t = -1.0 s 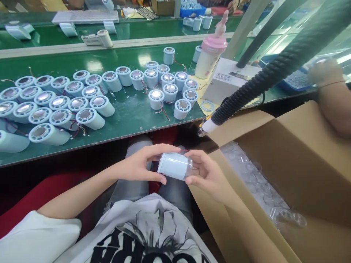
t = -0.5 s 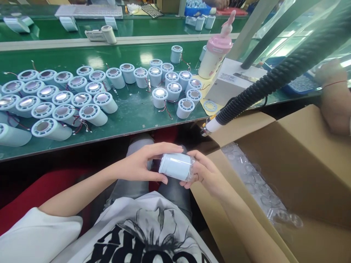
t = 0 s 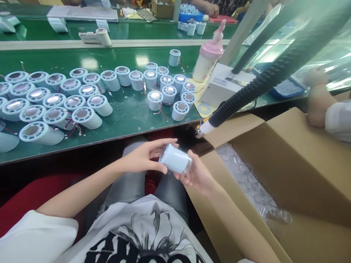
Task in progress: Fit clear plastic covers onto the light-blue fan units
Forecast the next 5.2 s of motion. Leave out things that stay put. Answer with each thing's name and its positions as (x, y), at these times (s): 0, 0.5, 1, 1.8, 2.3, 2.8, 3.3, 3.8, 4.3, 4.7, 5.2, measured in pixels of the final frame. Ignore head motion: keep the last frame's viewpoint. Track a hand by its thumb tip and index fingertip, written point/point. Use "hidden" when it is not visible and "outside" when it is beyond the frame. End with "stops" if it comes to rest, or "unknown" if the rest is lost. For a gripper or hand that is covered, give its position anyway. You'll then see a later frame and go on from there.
light-blue fan unit: (175, 159) (197, 141) (196, 140) hidden hidden hidden (155, 178) (149, 171) (155, 172) (153, 175) (151, 179)
clear plastic cover: (178, 162) (194, 146) (192, 145) outside hidden hidden hidden hidden hidden hidden hidden
clear plastic cover: hidden hidden hidden hidden hidden (260, 178) (176, 163) (160, 177) (161, 174) (158, 175) (156, 179)
left hand: (168, 174)/(179, 141) (194, 144)/(198, 131) (195, 143)/(199, 131) unknown
right hand: (186, 149)/(173, 163) (197, 140)/(188, 145) (193, 139)/(186, 147) outside (305, 215)/(303, 214) (249, 178)/(253, 181) (172, 175)/(167, 161) (166, 170)/(165, 175) (173, 168)/(172, 168) (170, 182)/(170, 165) (172, 177)/(171, 163)

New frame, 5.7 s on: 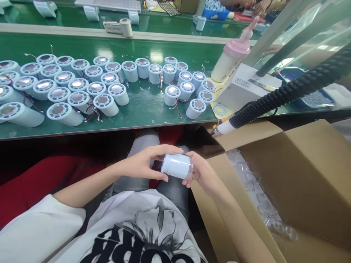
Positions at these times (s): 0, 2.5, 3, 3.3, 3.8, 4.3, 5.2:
light-blue fan unit: (176, 166) (156, 42) stops
light-blue fan unit: (172, 95) (168, 95) (167, 164) (165, 158) (173, 151) (177, 153) (179, 160)
clear plastic cover: (181, 167) (156, 44) stops
clear plastic cover: hidden hidden (187, 149) (186, 153) (184, 155) (184, 153) (183, 160)
left hand: (168, 180)/(183, 152) (170, 104)/(175, 95) (182, 153)/(176, 162) (174, 152)/(177, 152) (180, 160)/(181, 145) (176, 166)/(183, 143) (171, 175)/(187, 146)

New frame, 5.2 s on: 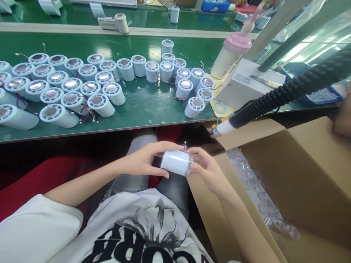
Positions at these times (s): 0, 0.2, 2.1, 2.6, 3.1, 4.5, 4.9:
light-blue fan unit: (175, 162) (177, 162) hidden (186, 47) stops
light-blue fan unit: (184, 89) (184, 89) (184, 89) (179, 90) (161, 121) (175, 156) (175, 160)
clear plastic cover: (180, 163) (181, 164) hidden (186, 49) stops
right hand: (187, 163)/(185, 155) (190, 154)/(185, 157) unknown

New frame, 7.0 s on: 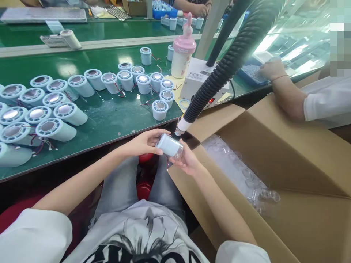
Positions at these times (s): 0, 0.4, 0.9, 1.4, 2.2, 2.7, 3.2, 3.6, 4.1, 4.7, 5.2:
light-blue fan unit: (169, 146) (160, 165) (169, 151) (172, 141) (156, 138) (153, 148) (137, 151) (139, 161) (127, 168) (133, 169) (127, 178)
clear plastic cover: (173, 148) (165, 166) (172, 154) (174, 145) (282, 244) hidden hidden hidden hidden hidden hidden
clear plastic cover: hidden hidden hidden hidden hidden hidden hidden (229, 152) (145, 170) (140, 169) (132, 177)
left hand: (163, 155)/(171, 133) (153, 182)/(166, 151) (164, 163)/(175, 137) (168, 147)/(177, 129) (155, 132)/(159, 133) (152, 136)/(159, 141) (137, 139)/(142, 145) (145, 146)/(148, 154) (142, 174)/(142, 155) (138, 175)/(145, 151) (136, 194)/(144, 156)
right hand: (178, 139)/(166, 148) (173, 150)/(163, 174) (179, 144)/(165, 157) (178, 137)/(164, 146) (295, 251)/(285, 249) (296, 180)/(285, 174) (214, 145)/(215, 144) (239, 148)/(219, 151) (145, 177)/(147, 173) (151, 180)/(144, 164) (150, 183)/(147, 164)

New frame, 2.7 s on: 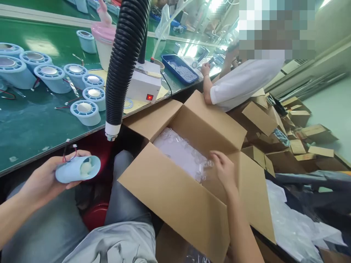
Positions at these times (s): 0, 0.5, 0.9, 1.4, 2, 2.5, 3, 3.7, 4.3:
light-blue fan unit: (78, 169) (48, 183) (51, 198) (21, 220) (30, 218) (5, 244) (13, 243) (29, 234) (5, 242)
clear plastic cover: hidden hidden (169, 148) (68, 204) (49, 210) (23, 234) (30, 233) (43, 226) (19, 235)
left hand: (78, 153)/(91, 157) (50, 165)/(65, 169) (65, 171)/(75, 179) (60, 215)/(61, 185) (46, 222)/(65, 179) (37, 259)/(51, 191) (38, 259)/(51, 193) (35, 262)/(44, 200) (27, 257)/(47, 190)
right hand: (214, 154)/(210, 152) (167, 141)/(168, 140) (176, 141)/(164, 148) (73, 214)/(75, 207) (75, 216)/(59, 200) (68, 225)/(59, 199) (63, 211)/(72, 193) (82, 177)/(65, 220) (70, 232)/(46, 209)

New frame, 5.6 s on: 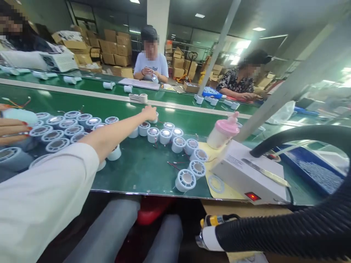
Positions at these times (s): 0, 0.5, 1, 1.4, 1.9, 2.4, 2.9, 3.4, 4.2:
light-blue fan unit: (153, 134) (146, 136) outside outside outside outside outside outside outside
left hand: (161, 115)/(159, 113) (151, 142)/(154, 135) outside outside outside outside outside outside outside

